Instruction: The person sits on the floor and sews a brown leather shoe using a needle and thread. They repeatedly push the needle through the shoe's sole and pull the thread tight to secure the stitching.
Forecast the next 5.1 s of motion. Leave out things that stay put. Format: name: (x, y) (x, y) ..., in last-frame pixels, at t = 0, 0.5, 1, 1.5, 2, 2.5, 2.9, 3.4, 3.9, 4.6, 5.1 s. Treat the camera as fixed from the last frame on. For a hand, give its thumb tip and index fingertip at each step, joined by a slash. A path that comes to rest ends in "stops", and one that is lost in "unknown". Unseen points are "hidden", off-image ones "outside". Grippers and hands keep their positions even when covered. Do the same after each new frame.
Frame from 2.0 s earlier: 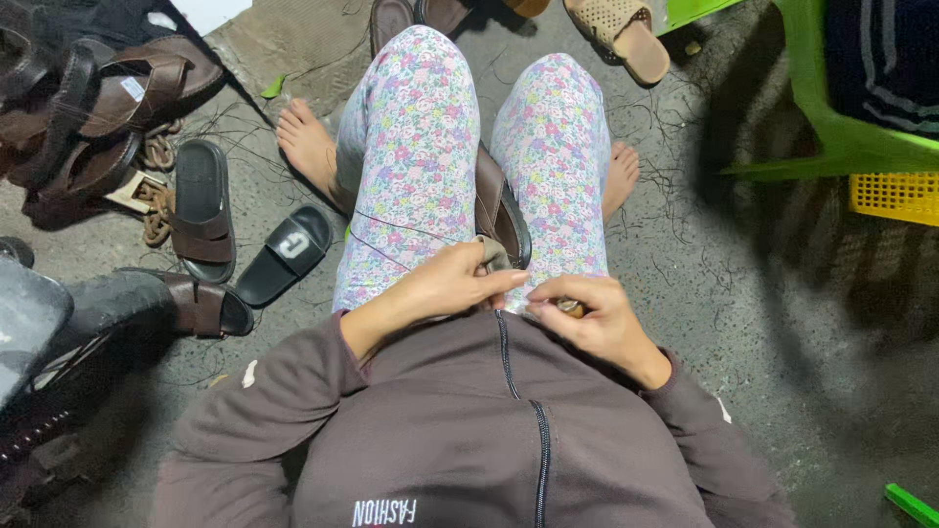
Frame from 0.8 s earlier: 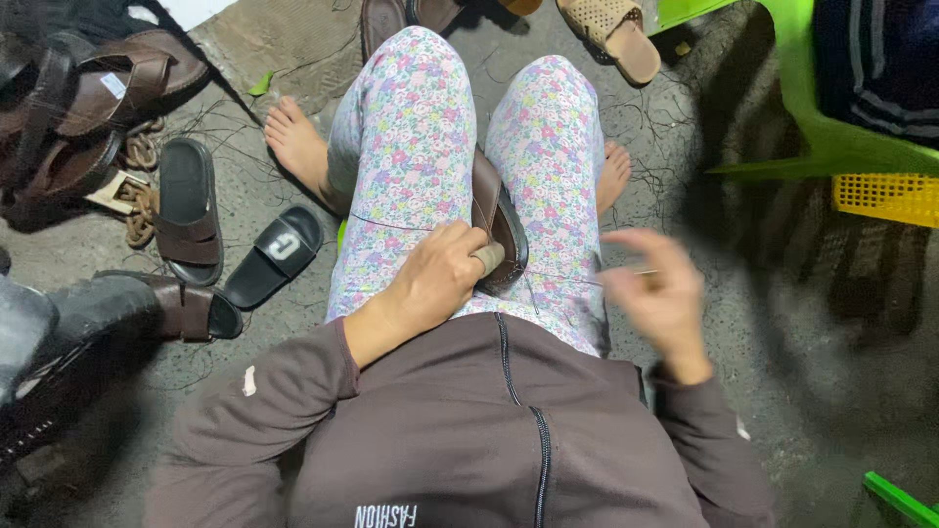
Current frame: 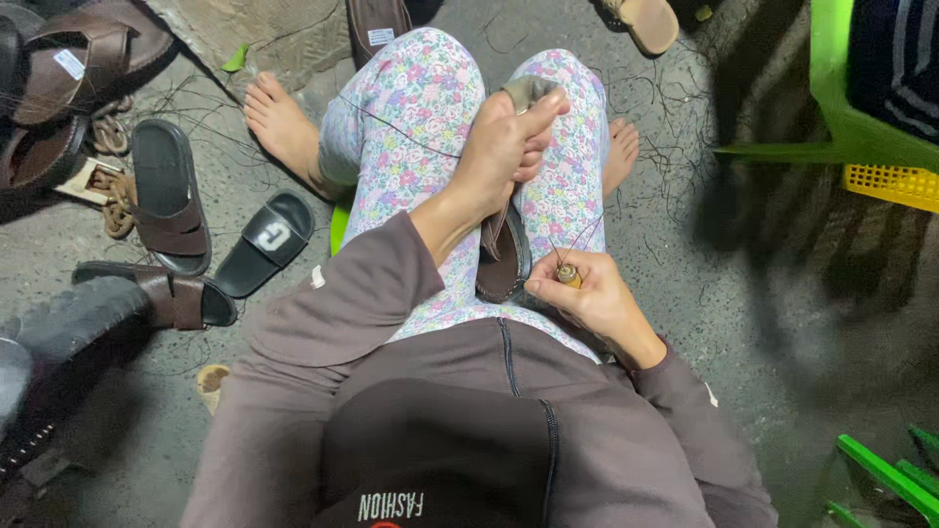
brown leather sandal: (503, 242) (503, 242) (508, 234) (503, 223) (501, 215) (500, 236) (494, 224) (494, 227) (498, 237) stops
wooden-handled sewing awl: (566, 274) (664, 276) (570, 302) (567, 297) (562, 287) (558, 294) (549, 313) (548, 314) (604, 336) (536, 330) (537, 307)
black thread: (418, 142) (430, 239) (383, 236) (383, 236) (383, 236) (381, 247) (381, 291) (379, 272) (386, 273) stops
left hand: (564, 89)/(562, 111) (298, 90)/(293, 114) (513, 287)/(502, 237) (528, 304)/(522, 245) (536, 301)/(523, 246) (506, 288)/(482, 289) (510, 325)/(517, 327) (497, 303)/(499, 277) (501, 300)/(507, 299) (500, 322)/(492, 321) (492, 316)/(486, 322)
right hand: (527, 284)/(539, 288) (668, 278)/(643, 253) (560, 302)/(541, 278) (566, 299)/(536, 277) (568, 293)/(540, 276) (553, 301)/(539, 287) (542, 313)/(522, 300) (551, 314)/(522, 294) (576, 350)/(566, 314) (532, 334)/(522, 321) (533, 305)/(517, 315)

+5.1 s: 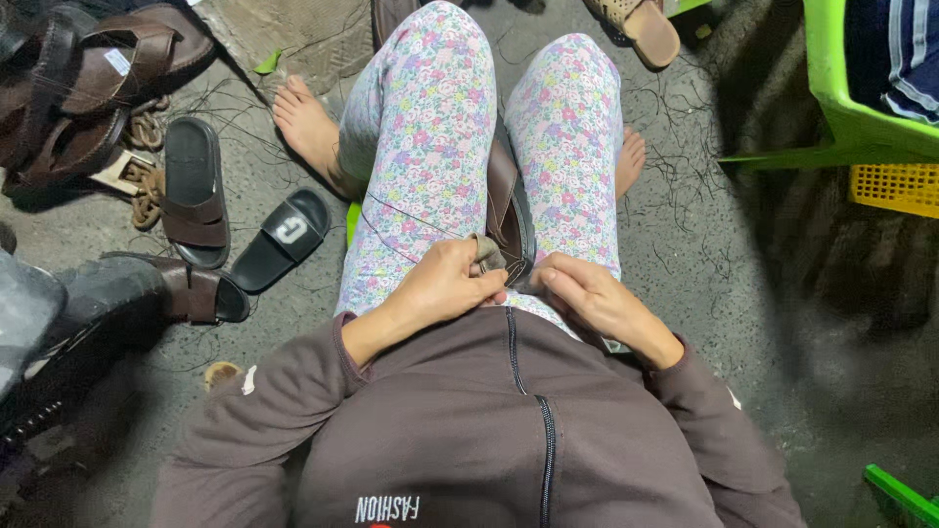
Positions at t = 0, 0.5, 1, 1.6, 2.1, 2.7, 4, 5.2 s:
brown leather sandal: (508, 202) (508, 202) (510, 202) (506, 180) (506, 180) (506, 180) (513, 188) (526, 122)
wooden-handled sewing awl: (549, 274) (547, 290) (865, 278) (569, 261) (573, 245) (596, 250) (567, 262) (581, 265)
black thread: (411, 217) (408, 216) (381, 254) (367, 238) (415, 166) (445, 218) (390, 202) (390, 202)
left hand: (505, 279)/(499, 286) (506, 273)/(499, 280) (485, 255)/(504, 237) (497, 237)/(502, 235) (579, 90)/(567, 101) (412, 159)/(425, 129) (535, 274)/(517, 230) (537, 161)/(561, 112)
right hand: (545, 271)/(529, 284) (544, 283)/(528, 282) (934, 249)/(903, 231) (545, 266)/(543, 262) (534, 257)/(543, 258) (593, 253)/(575, 218) (573, 267)/(546, 253) (578, 265)/(557, 243)

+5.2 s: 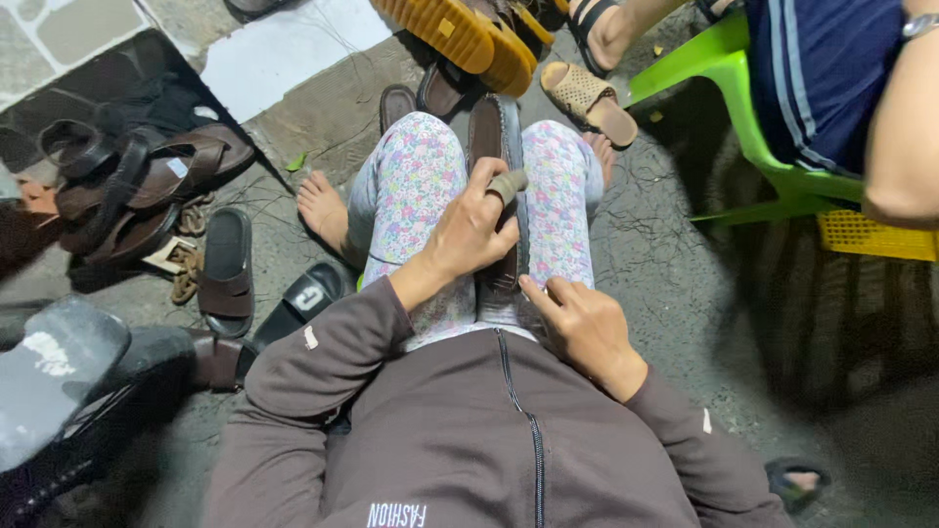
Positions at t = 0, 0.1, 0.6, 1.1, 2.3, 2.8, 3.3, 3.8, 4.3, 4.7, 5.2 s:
wooden-handled sewing awl: (549, 302) (543, 303) (534, 292) (531, 289) (600, 315) (561, 318) (536, 311) (794, 322) (551, 285) (567, 290) (569, 284)
black thread: (381, 260) (381, 260) (399, 267) (408, 269) (538, 287) (427, 254) (425, 256) (413, 248) (420, 247) (537, 258) (547, 246)
left hand: (506, 221)/(519, 183) (507, 222)/(518, 181) (481, 298)/(468, 303) (492, 303)/(498, 306) (490, 248)/(500, 254) (517, 296)/(507, 305) (501, 291)/(496, 299) (487, 271)/(491, 258) (481, 295)/(483, 296) (531, 180)/(535, 187) (542, 134)/(536, 144)
right hand: (547, 303)/(528, 285) (543, 303)/(523, 287) (537, 293)/(517, 285) (534, 288)/(514, 282) (604, 321)/(576, 298) (528, 319)/(526, 311) (540, 318)/(531, 304) (834, 304)/(819, 306) (534, 287)/(536, 276) (532, 298)/(528, 288) (532, 293)/(537, 301)

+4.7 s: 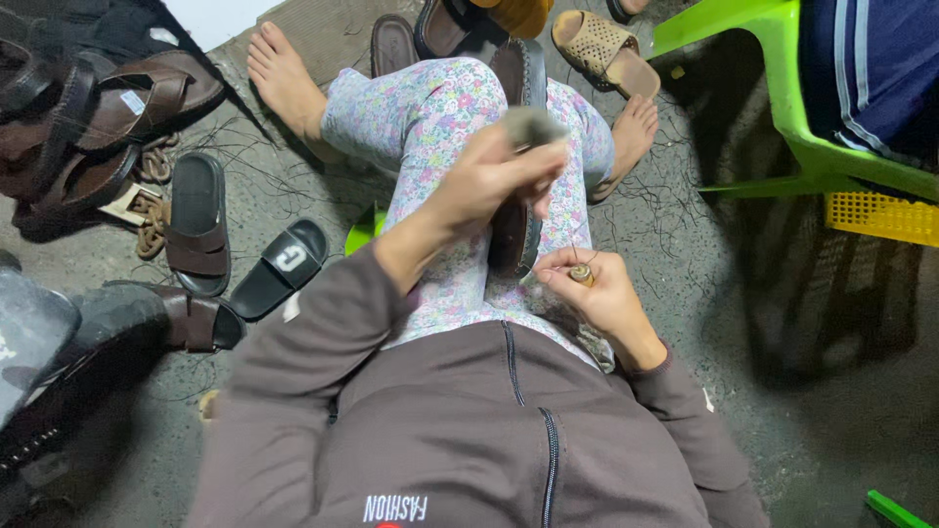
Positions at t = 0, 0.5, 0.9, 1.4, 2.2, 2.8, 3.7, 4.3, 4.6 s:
brown leather sandal: (518, 169) (518, 169) (518, 169) (512, 161) (521, 156) (515, 150) (517, 174) stops
wooden-handled sewing awl: (581, 273) (585, 268) (677, 286) (562, 285) (569, 275) (556, 269) (551, 302) (554, 297) (615, 328)
black thread: (558, 242) (569, 228) (363, 183) (404, 215) (404, 215) (404, 215) (389, 272) (393, 261) (555, 291)
left hand: (563, 152)/(566, 161) (578, 93)/(568, 105) (288, 71)/(315, 101) (518, 292)/(513, 226) (526, 278)/(524, 234) (522, 275)/(527, 227) (508, 291)/(522, 291) (512, 285)/(508, 253) (516, 259)/(499, 264)
right hand: (541, 279)/(538, 269) (543, 275)/(548, 284) (687, 257)/(662, 230) (552, 285)/(532, 260) (570, 275)/(540, 258) (555, 268)/(533, 259) (548, 291)/(527, 283) (554, 299)/(526, 279) (623, 339)/(584, 304)

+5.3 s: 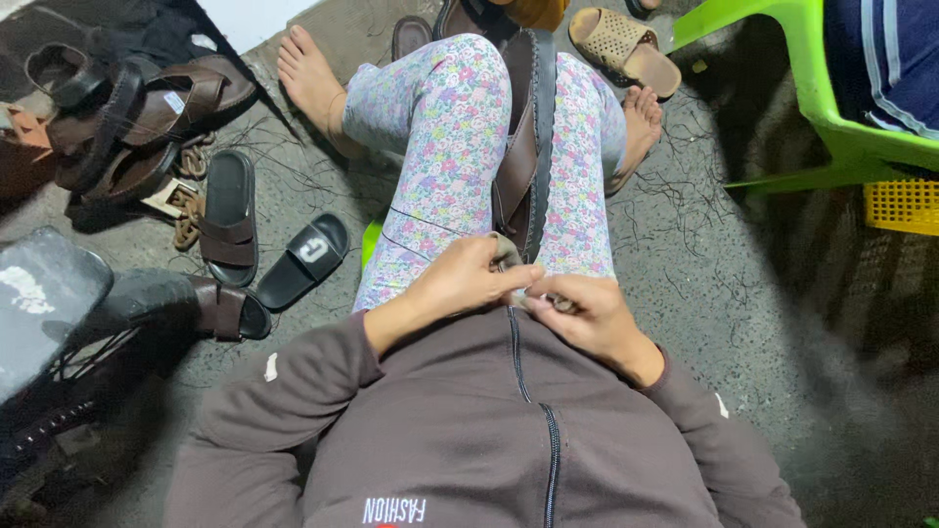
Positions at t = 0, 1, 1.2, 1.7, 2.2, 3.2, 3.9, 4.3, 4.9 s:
wooden-handled sewing awl: (558, 302) (828, 298) (597, 265) (583, 266) (582, 248) (566, 269) (574, 264) (572, 263) (563, 259)
black thread: (425, 221) (406, 235) (404, 232) (551, 219) (566, 204) (404, 213) stops
left hand: (536, 271)/(518, 280) (481, 251)/(504, 237) (491, 256)/(483, 265) (547, 130)/(552, 136) (585, 57)/(579, 82) (523, 279)/(514, 231) (522, 275)/(531, 211) stops
right hand: (531, 302)/(527, 297) (864, 267)/(856, 258) (562, 278)/(577, 231) (544, 276)/(541, 267) (543, 260)/(544, 264) (562, 275)/(540, 244) (575, 266)/(543, 248) (580, 269)/(549, 248) (557, 259)/(539, 247)

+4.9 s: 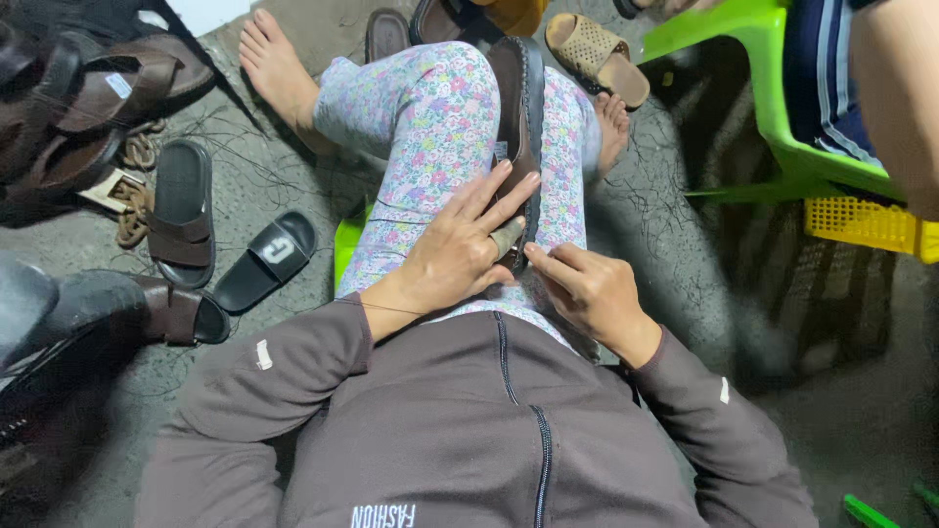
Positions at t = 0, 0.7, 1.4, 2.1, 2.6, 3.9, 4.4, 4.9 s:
brown leather sandal: (518, 153) (523, 180) (521, 185) (508, 179) (516, 179) stops
wooden-handled sewing awl: (552, 270) (549, 299) (551, 302) (541, 299) (610, 315) (583, 311) (589, 319) (554, 331)
black thread: (393, 223) (403, 244) (391, 242) (384, 261) (555, 287) (403, 261) stops
left hand: (514, 282)/(524, 222) (203, 274)/(223, 266) (480, 292)/(476, 288) (494, 282)/(477, 283) (524, 272)/(508, 265) (539, 305)/(497, 305) (536, 302)/(501, 308) (522, 291)/(504, 299)
right hand: (546, 270)/(528, 258) (558, 295)/(529, 277) (554, 303)/(535, 289) (540, 295)/(523, 287) (623, 326)/(584, 301) (556, 312)/(556, 297) (559, 318)/(559, 300) (531, 331)/(528, 326)

